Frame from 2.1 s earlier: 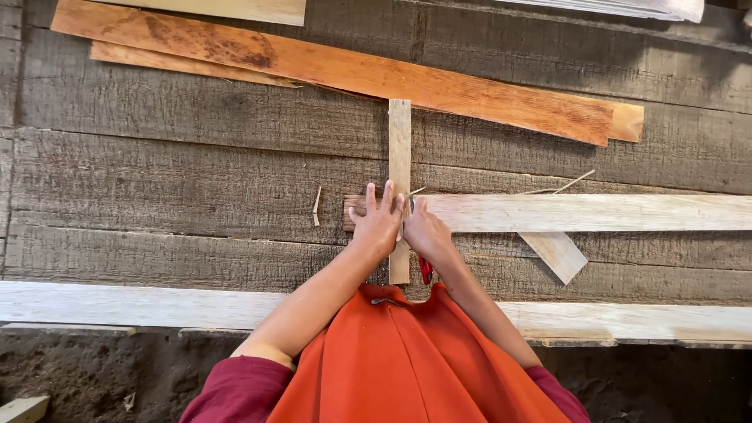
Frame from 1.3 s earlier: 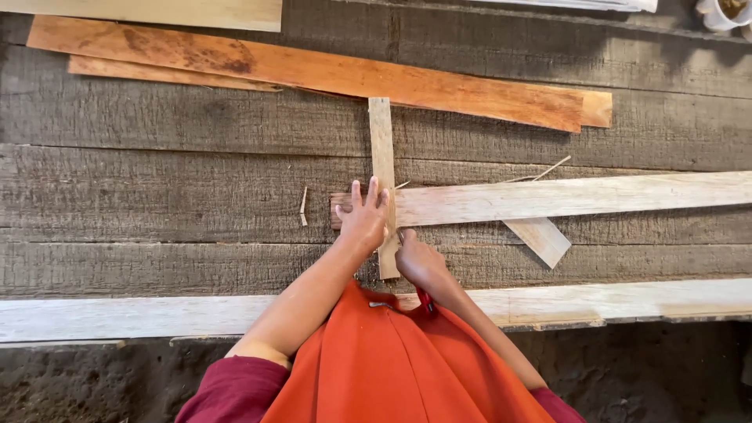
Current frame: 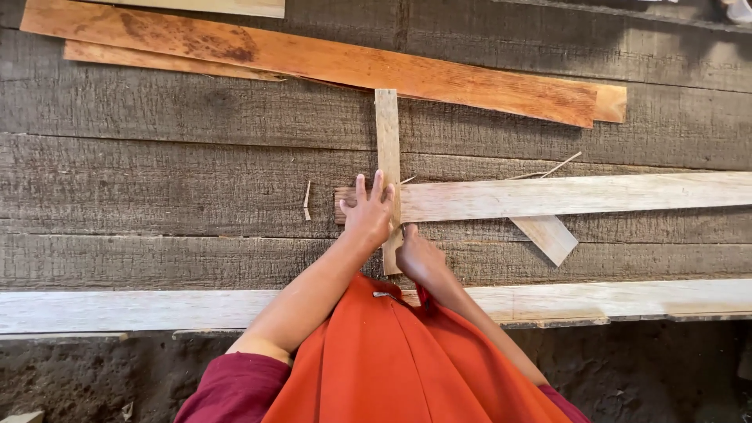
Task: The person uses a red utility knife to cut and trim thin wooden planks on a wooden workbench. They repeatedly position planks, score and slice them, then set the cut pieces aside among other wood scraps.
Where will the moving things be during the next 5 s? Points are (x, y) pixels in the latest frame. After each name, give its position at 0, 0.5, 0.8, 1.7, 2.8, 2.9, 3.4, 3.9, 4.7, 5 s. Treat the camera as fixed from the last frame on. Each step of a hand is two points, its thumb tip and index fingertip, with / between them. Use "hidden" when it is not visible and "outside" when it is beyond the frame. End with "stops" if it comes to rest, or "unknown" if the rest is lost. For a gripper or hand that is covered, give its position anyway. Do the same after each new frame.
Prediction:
red utility knife: (416, 277) (413, 237) (412, 239) (418, 251) (418, 275) (418, 277) (415, 235) (417, 248) (421, 249) (413, 233)
right hand: (402, 249)/(406, 243) (401, 211)/(405, 204) (395, 218)/(399, 207) (407, 224)/(411, 218) (402, 252)/(404, 245) (401, 252)/(406, 245) (400, 207)/(405, 201) (397, 226)/(403, 216) (412, 223)/(413, 215) (398, 208)/(403, 200)

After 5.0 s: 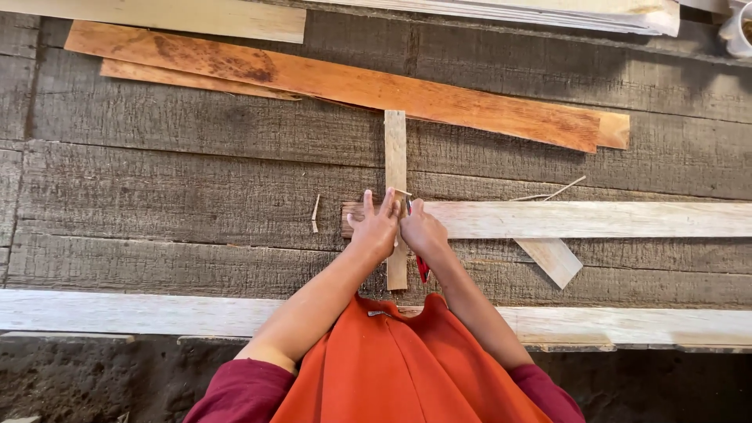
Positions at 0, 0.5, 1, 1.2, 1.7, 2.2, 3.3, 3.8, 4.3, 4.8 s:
red utility knife: (418, 249) (422, 277) (427, 293) (433, 282) (409, 252) (439, 254) (440, 252) (426, 248) stops
long pale wooden plank: (564, 220) (564, 220) (564, 220) (564, 220) (564, 220) (564, 220) (518, 230) (437, 215) (368, 215) (318, 210)
narrow wooden straightedge strip: (396, 200) (396, 199) (398, 201) (399, 199) (386, 198) (445, 190) (441, 184) (418, 182) stops
short pinkish wood offcut: hidden hidden (371, 219) (371, 219) (370, 219) (370, 194) (365, 189) stops
left hand: (389, 245)/(395, 205) (392, 244)/(396, 208) (394, 242)/(397, 208) (395, 242)/(398, 207) (372, 231)/(371, 200) (391, 208)/(393, 195) (412, 239)/(419, 193) (397, 233)/(403, 187) (389, 232)/(397, 188) (370, 221)/(384, 191)
right hand: (404, 224)/(409, 217) (405, 252)/(411, 243) (413, 264)/(415, 257) (418, 256)/(422, 255) (390, 262)/(409, 252) (419, 249)/(442, 239) (418, 249)/(442, 237) (407, 251)/(427, 237) stops

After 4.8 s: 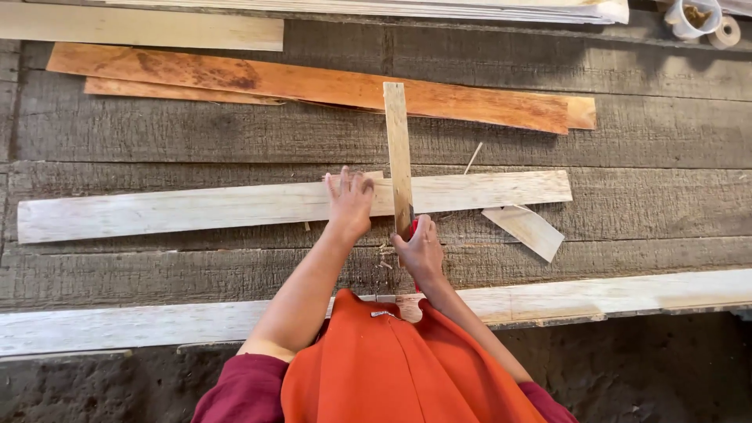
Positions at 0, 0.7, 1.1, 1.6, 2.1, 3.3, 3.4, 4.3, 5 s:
red utility knife: (414, 235) (441, 217) (433, 243) (467, 230) (464, 227) (449, 218) (450, 217) (488, 192) (469, 220)
long pale wooden plank: (308, 202) (335, 222) (382, 207) (411, 201) (445, 187) (459, 156) (460, 150) (369, 82) (347, 173)
narrow wooden straightedge strip: (399, 168) (389, 150) stops
left hand: (360, 217)/(371, 187) (384, 237)/(400, 206) (409, 222)/(429, 195) (409, 196)/(407, 191) (428, 185)/(429, 170) (437, 166)/(442, 155) (447, 164)/(451, 150) (369, 139)/(372, 127) (440, 198)/(441, 201)
right hand: (393, 240)/(415, 225) (433, 217)/(434, 217) (434, 218)/(436, 223) (485, 205)/(480, 208) (466, 198)/(472, 204) (436, 195)/(437, 189) (433, 200)/(435, 192) (467, 177)/(464, 170) (471, 194)/(475, 197)

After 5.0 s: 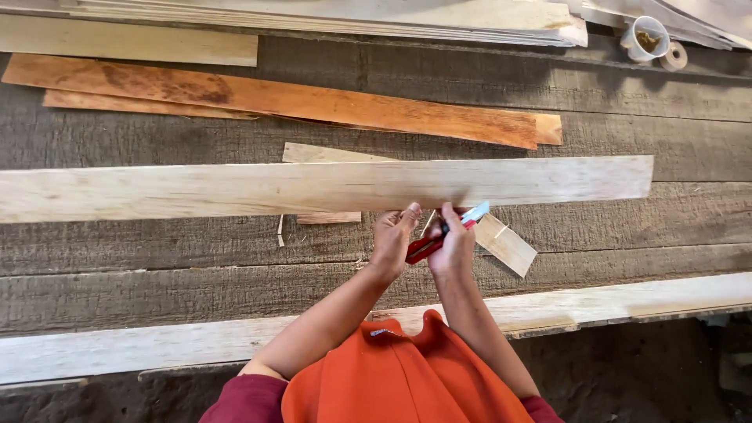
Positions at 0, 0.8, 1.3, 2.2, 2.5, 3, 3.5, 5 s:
red utility knife: (444, 234) (514, 193) (512, 182) (526, 170) (544, 159) (542, 153) (538, 146) (490, 99)
long pale wooden plank: (323, 188) (467, 151) (464, 155) (475, 154) (456, 136) (466, 125) (451, 116) (495, 60)
left hand: (415, 212)/(417, 215) (468, 164)/(464, 170) (492, 148)/(490, 147) (502, 136)/(500, 143) (499, 145)/(487, 135) (478, 110)/(461, 129) (485, 130)/(465, 130) (428, 88)/(422, 74)
right hand: (446, 208)/(449, 211) (522, 168)/(528, 173) (524, 154)/(528, 152) (541, 144)/(540, 136) (541, 144)/(547, 149) (549, 127)/(548, 129) (547, 120)/(546, 129) (472, 81)/(473, 82)

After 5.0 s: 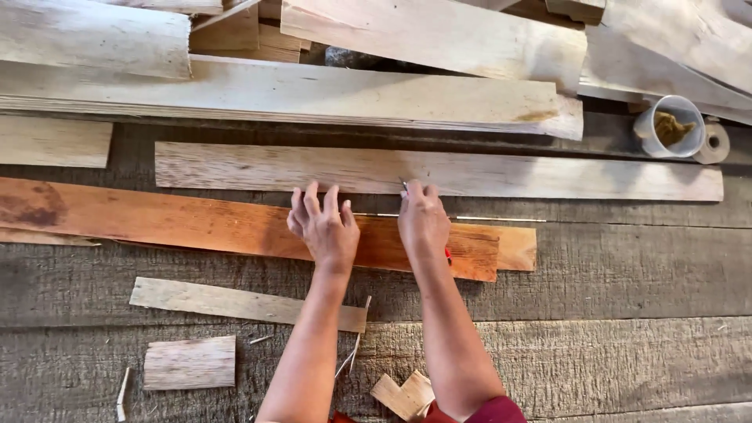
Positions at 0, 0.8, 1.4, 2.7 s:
red utility knife: (428, 223) (411, 186) (420, 189) (454, 202)
long pale wooden plank: (437, 173) (442, 160) (464, 160) (518, 163)
left hand: (343, 204)/(334, 189) (365, 197)/(355, 170) (356, 198)/(345, 170) (369, 194)/(348, 168)
right hand: (405, 198)/(409, 196) (399, 185)/(411, 169) (413, 196)/(417, 190) (445, 212)/(454, 202)

